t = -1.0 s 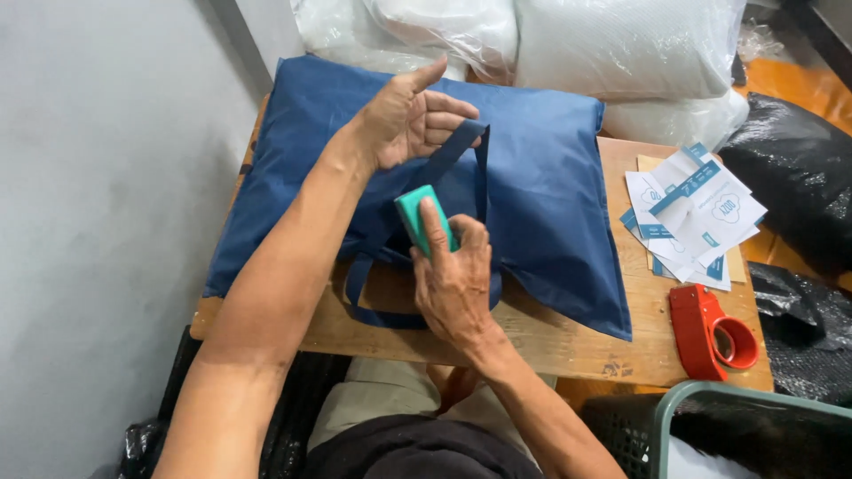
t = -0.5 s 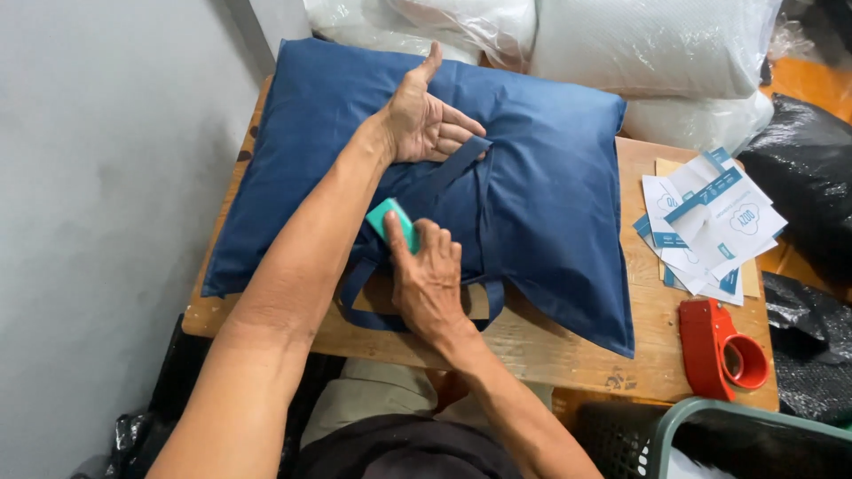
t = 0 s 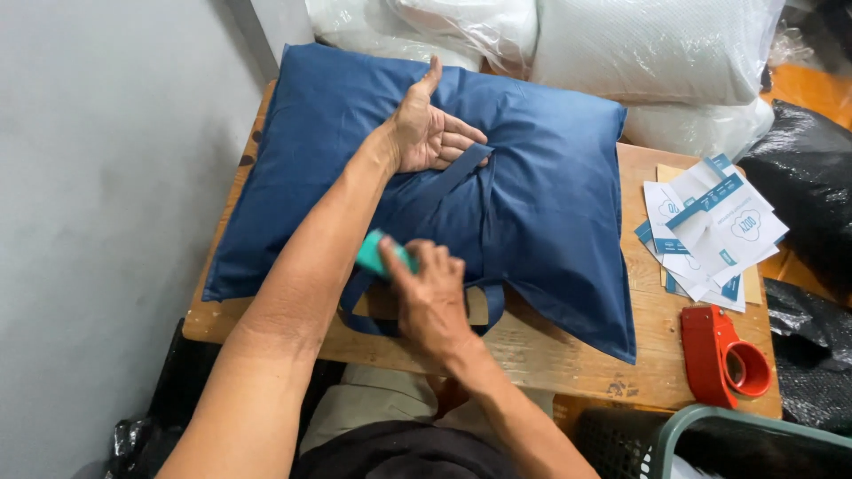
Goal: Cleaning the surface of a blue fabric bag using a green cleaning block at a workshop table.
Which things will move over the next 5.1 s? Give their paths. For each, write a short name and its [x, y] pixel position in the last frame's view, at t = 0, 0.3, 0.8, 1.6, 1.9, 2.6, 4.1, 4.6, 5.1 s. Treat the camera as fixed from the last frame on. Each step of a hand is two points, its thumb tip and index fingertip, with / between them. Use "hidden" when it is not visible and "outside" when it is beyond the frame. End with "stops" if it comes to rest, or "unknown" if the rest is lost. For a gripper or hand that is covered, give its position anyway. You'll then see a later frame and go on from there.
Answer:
green cleaning block: [385, 255] [400, 257] [515, 121] [509, 324] [621, 347] [588, 209] [634, 190] [740, 215] [716, 246]
blue fabric bag with pillow inside: [429, 186] [429, 184] [432, 188] [430, 192] [448, 197] [444, 203] [437, 234] [446, 240] [444, 240]
left hand: [434, 53]/[484, 144] [410, 52]/[490, 126] [473, 122]/[481, 121] [441, 86]/[467, 118] [485, 269]/[489, 278] [447, 226]/[425, 142] [489, 202]/[461, 133] [486, 205]/[459, 133] [467, 190]/[440, 128]
right hand: [410, 282]/[386, 240] [417, 287]/[401, 242] [510, 146]/[524, 100] [512, 353]/[510, 310] [610, 375]/[645, 342] [569, 230]/[602, 192] [633, 200]/[653, 180] [721, 226]/[758, 219] [672, 218]/[688, 218]

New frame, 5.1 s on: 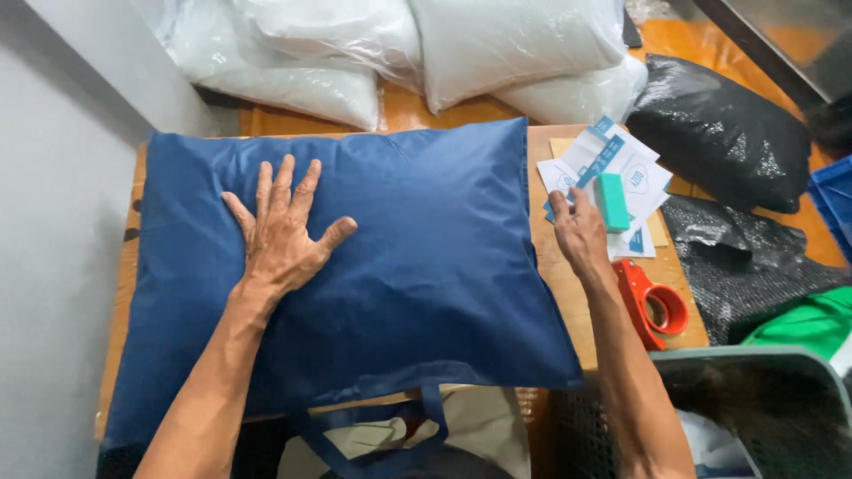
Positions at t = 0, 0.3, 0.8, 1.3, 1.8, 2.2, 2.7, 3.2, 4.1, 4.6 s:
blue fabric bag with pillow inside: [341, 270] [350, 267] [334, 192] [337, 224] [353, 255] [333, 279] [357, 252] [352, 252] [365, 236] [358, 245]
left hand: [347, 217]/[309, 160] [173, 198]/[118, 215] [79, 151]/[111, 153] [53, 265]/[135, 205] [166, 334]/[158, 293] [182, 387]/[157, 367] outside/[368, 456] [283, 226]/[240, 175] [298, 208]/[245, 160] [357, 205]/[336, 140]
right hand: [558, 191]/[576, 187] [521, 194]/[516, 214] [519, 144]/[517, 156] [546, 244]/[555, 213] [552, 304]/[549, 252] [451, 290]/[476, 253] [421, 184]/[431, 150] [346, 238]/[352, 171] [449, 178]/[493, 142] [416, 190]/[451, 137]

